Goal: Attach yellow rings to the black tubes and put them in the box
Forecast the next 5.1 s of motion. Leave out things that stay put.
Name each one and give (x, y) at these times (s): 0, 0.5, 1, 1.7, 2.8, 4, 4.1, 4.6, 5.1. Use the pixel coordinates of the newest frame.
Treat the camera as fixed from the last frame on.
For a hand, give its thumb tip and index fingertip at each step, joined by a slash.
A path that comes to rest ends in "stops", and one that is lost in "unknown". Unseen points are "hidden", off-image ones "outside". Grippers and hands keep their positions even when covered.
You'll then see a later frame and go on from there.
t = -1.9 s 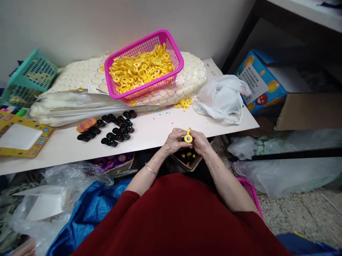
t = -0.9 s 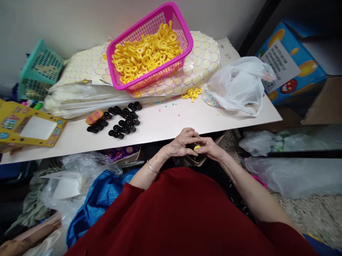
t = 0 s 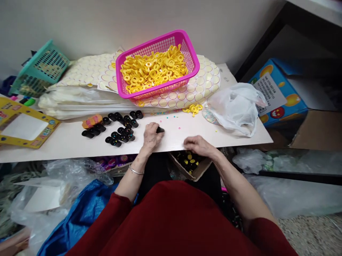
black tube: (160, 130) (174, 132) (181, 133) (181, 133) (182, 133) (182, 137) stops
left hand: (161, 132)/(160, 128) (179, 136)/(177, 130) (185, 138)/(183, 130) (184, 136)/(184, 134) (187, 139)/(184, 132) (184, 132)/(182, 132) stops
right hand: (186, 147)/(184, 149) (184, 129)/(182, 131) (191, 129)/(188, 130) (183, 131)/(181, 134) (190, 111)/(194, 109) (180, 137)/(181, 132) (180, 137)/(181, 132) (182, 136)/(182, 133) (183, 130)/(183, 133)

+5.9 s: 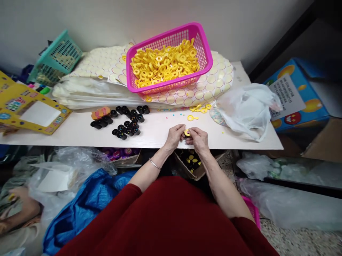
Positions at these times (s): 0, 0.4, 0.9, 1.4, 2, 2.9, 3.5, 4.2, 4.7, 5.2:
black tube: (187, 136) (188, 139) (200, 156) (202, 165) (188, 159) hidden hidden hidden hidden hidden
yellow ring: (187, 133) (190, 136) (205, 158) (207, 167) (193, 160) hidden hidden hidden hidden hidden
black tube: hidden hidden hidden hidden hidden (168, 128) (183, 133) stops
yellow ring: (191, 118) (191, 118) (191, 118) (191, 118) (191, 118) (191, 118) (190, 122) (183, 132) stops
left hand: (187, 126)/(187, 129) (197, 142)/(193, 137) (206, 168)/(209, 155) (208, 177)/(212, 164) (187, 163)/(192, 153) (168, 130)/(169, 126) (182, 129)/(181, 124) (181, 129)/(182, 130) (183, 128)/(185, 130) (183, 129)/(186, 128)
right hand: (187, 128)/(187, 131) (192, 135)/(195, 137) (211, 151)/(204, 151) (205, 172)/(203, 159) (189, 164)/(186, 156) (190, 151)/(190, 151) (194, 123)/(191, 125) (182, 134)/(182, 132) (183, 133)/(183, 131) (182, 135)/(183, 128)

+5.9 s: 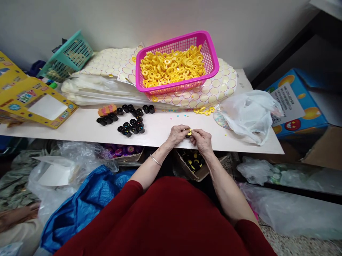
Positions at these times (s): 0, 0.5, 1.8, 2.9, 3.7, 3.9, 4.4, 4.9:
black tube: (189, 136) (190, 135) (197, 147) (197, 157) hidden hidden hidden hidden
yellow ring: (190, 133) (190, 133) (200, 146) (202, 160) hidden hidden hidden hidden
left hand: (190, 130)/(192, 130) (194, 138)/(194, 130) (201, 149)/(207, 139) (197, 157)/(198, 149) (145, 129)/(141, 128) (147, 129)/(143, 127) (175, 131)/(171, 126) (180, 131)/(177, 126)
right hand: (192, 130)/(191, 131) (194, 130)/(195, 132) (195, 148)/(196, 142) (197, 161)/(194, 151) unknown

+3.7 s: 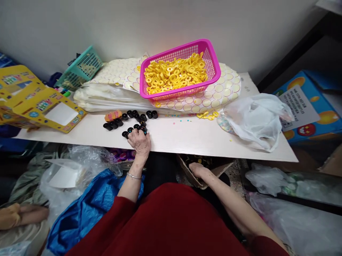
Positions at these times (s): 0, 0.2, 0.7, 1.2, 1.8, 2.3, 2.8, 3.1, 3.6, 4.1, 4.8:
black tube: hidden hidden (173, 134) (178, 133) (192, 135) (192, 136) (191, 137) (191, 136) (194, 136) stops
yellow ring: hidden hidden hidden hidden hidden hidden hidden hidden (204, 115) (204, 136) (196, 135)
left hand: (148, 134)/(143, 134) (150, 135)/(146, 132) (177, 136)/(173, 131) (182, 137)/(179, 131) (194, 139)/(193, 132) (195, 138)/(195, 135) (191, 139)/(194, 135) (194, 139)/(194, 135) (196, 142)/(195, 135) (197, 134)/(194, 129) (191, 130)/(188, 133)

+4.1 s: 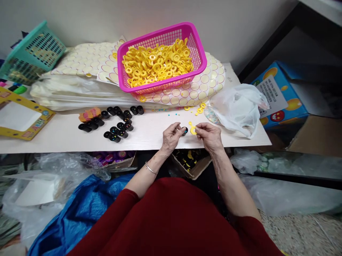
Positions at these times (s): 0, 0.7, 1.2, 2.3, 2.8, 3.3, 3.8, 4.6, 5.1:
black tube: (184, 131) (184, 132) (185, 133) (185, 135) (184, 135) (190, 147) (196, 159) (190, 160) hidden
yellow ring: (193, 130) (186, 130) (186, 130) (185, 132) (184, 132) (193, 145) (200, 159) (192, 164) hidden
left hand: (186, 129)/(183, 124) (180, 125)/(178, 128) (185, 125)/(185, 131) (186, 123)/(182, 131) (185, 124)/(184, 131) (200, 153)/(197, 144) (204, 166)/(202, 161) (179, 151)/(178, 142) (132, 126)/(128, 125)
right hand: (195, 128)/(197, 127) (182, 132)/(184, 129) (182, 131)/(182, 129) (183, 124)/(186, 129) (183, 124)/(186, 129) (198, 135)/(193, 141) (201, 163)/(197, 155) (188, 166)/(186, 157) (188, 163)/(185, 162)

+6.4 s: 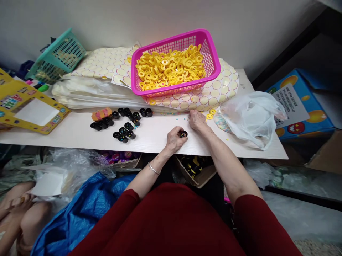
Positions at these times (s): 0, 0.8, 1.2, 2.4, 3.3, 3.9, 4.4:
black tube: (183, 134) (189, 138) stops
left hand: (186, 138)/(184, 132) (191, 142)/(191, 135) (192, 142)/(191, 135) (193, 142)/(192, 135) stops
right hand: (191, 117)/(189, 115) (199, 134)/(197, 131) (196, 128)/(195, 129) (204, 131)/(202, 133) (205, 131)/(201, 132) (199, 137)/(196, 139) (191, 136)/(189, 138)

